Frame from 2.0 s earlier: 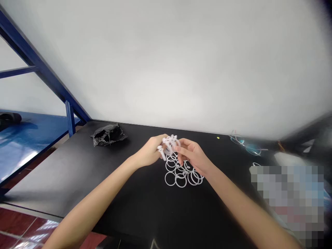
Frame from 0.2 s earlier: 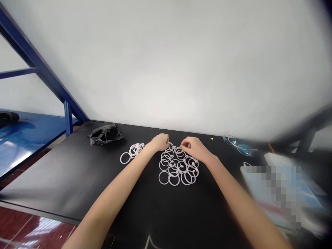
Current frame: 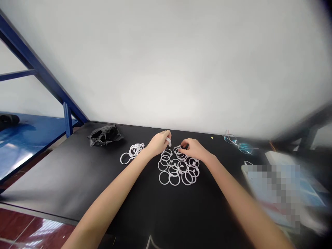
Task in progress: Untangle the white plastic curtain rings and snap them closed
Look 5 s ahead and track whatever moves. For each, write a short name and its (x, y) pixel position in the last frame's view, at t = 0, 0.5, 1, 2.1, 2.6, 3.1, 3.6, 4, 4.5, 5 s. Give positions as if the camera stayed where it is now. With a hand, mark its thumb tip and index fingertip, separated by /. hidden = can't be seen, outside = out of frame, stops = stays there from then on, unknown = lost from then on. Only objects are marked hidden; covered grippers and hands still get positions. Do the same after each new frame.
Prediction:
bunch of white curtain rings: (169, 144) (167, 155) (168, 152) (161, 160) (158, 155) (158, 156) (155, 156) (161, 156) (160, 156) (158, 159)
left hand: (166, 141)/(170, 141) (172, 149)/(168, 150) (172, 149)/(172, 147) (169, 151)/(168, 142) (164, 146)/(166, 146) (165, 143)/(166, 142) (166, 147)/(178, 144) (169, 158)/(173, 149) (166, 158)/(175, 150) (173, 162)/(176, 156)
right hand: (180, 149)/(181, 147) (182, 149)/(181, 148) (174, 152)/(176, 148) (171, 145)/(172, 144) (168, 157)/(166, 148) (171, 157)/(167, 152) (154, 171)/(159, 162) (160, 167)/(162, 168) (159, 155)/(161, 170) (159, 163)/(163, 179)

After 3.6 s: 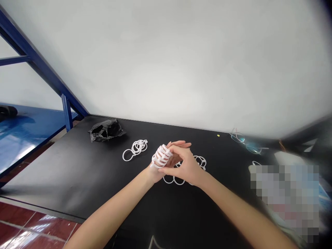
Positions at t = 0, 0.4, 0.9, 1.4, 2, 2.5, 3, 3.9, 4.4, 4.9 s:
bunch of white curtain rings: (162, 156) (169, 156) (167, 156) (165, 160) (167, 157) (168, 157) (170, 158) (171, 156) (142, 144) (126, 151)
left hand: (172, 146)/(185, 142) (174, 157)/(180, 148) (172, 157)/(181, 149) (179, 162)/(182, 155) (169, 155)/(177, 144) (169, 161)/(166, 168) (173, 162)/(176, 171) (171, 155)/(168, 158) (138, 145)/(140, 149) (125, 152)/(122, 153)
right hand: (160, 171)/(164, 161) (166, 168)/(168, 168) (166, 155)/(166, 170) (166, 164)/(170, 181) (170, 154)/(170, 171) (168, 159)/(178, 174) (169, 161)/(179, 183) (174, 164)/(176, 175) (180, 137)/(176, 141) (181, 137)/(177, 141)

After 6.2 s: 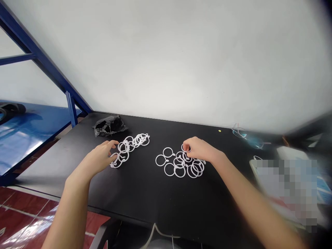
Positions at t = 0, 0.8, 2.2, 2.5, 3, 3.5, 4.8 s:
bunch of white curtain rings: (175, 161) (176, 161) (174, 167) (173, 152) (169, 151) (168, 153) (165, 160)
left hand: (117, 155)/(119, 146) (166, 150)/(168, 147) (162, 162)/(165, 164) (171, 148)/(164, 152) (172, 150)/(173, 137) (170, 147)/(172, 136) (174, 157)/(177, 137)
right hand: (190, 154)/(187, 154) (184, 149)/(183, 151) (182, 162)/(181, 163) (183, 147)/(184, 146) (171, 147)/(177, 146) (169, 146)/(173, 143) (170, 149)/(171, 148)

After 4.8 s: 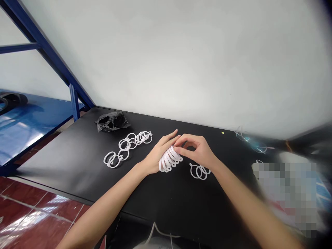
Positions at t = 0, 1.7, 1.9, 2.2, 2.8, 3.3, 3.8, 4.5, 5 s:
bunch of white curtain rings: (170, 159) (167, 154) (165, 154) (166, 154) (170, 158) (170, 157) (168, 157) (166, 154) (166, 153)
left hand: (177, 157)/(182, 137) (177, 151)/(182, 141) (174, 148)/(181, 140) (175, 149)/(182, 142) (176, 164)/(183, 151) (172, 159)/(180, 148) (172, 159)/(180, 149) (171, 153)/(176, 145) (168, 155)/(166, 158)
right hand: (175, 149)/(176, 147) (161, 166)/(165, 162) (158, 172)/(162, 159) (161, 168)/(163, 159) (170, 156)/(165, 168) (164, 158)/(165, 169) (172, 146)/(166, 167) (171, 149)/(173, 159) (172, 145)/(176, 157)

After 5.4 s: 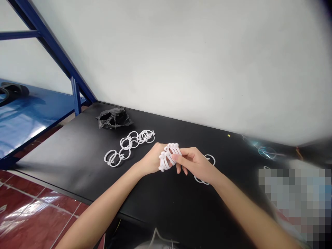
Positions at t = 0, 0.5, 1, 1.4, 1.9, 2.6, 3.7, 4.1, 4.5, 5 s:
bunch of white curtain rings: (169, 156) (169, 157) (169, 161) (171, 160) (170, 163) (170, 160) (174, 162) (174, 151) (174, 153) (172, 152)
left hand: (174, 158)/(171, 161) (175, 157)/(177, 155) (183, 169)/(181, 164) (174, 155)/(181, 147) (178, 163)/(181, 157) (176, 157)/(180, 147) (175, 159)/(168, 165) (171, 150)/(170, 158) (172, 160)/(167, 163) (181, 155)/(178, 155)
right hand: (172, 155)/(172, 166) (174, 152)/(176, 170) (176, 163)/(177, 181) (175, 152)/(175, 172) (177, 161)/(179, 180) (173, 153)/(171, 173) (179, 159)/(177, 179) (181, 146)/(178, 161) (179, 153)/(181, 172) (165, 163)/(170, 161)

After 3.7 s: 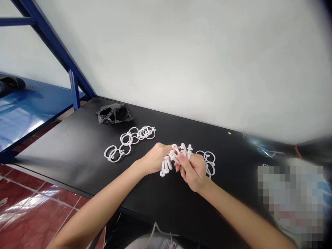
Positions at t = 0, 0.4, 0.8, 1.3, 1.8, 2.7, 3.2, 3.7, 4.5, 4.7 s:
bunch of white curtain rings: (174, 158) (175, 147) (175, 149) (173, 148) (178, 145) (172, 140) (174, 146) (188, 132) (153, 136) (152, 138)
left hand: (175, 155)/(169, 161) (172, 146)/(171, 154) (173, 156)/(167, 159) (182, 151)/(178, 152) (169, 148)/(170, 158) (167, 148)/(165, 155) (172, 150)/(166, 163) (185, 157)/(180, 162) (180, 160)/(178, 163) (180, 159)/(177, 163)
right hand: (180, 155)/(178, 174) (182, 142)/(179, 157) (180, 149)/(182, 167) (166, 159)/(170, 157) (173, 147)/(173, 159) (172, 149)/(173, 161) (176, 157)/(176, 173) (184, 130)/(182, 145) (156, 133)/(157, 136) (182, 135)/(180, 137)

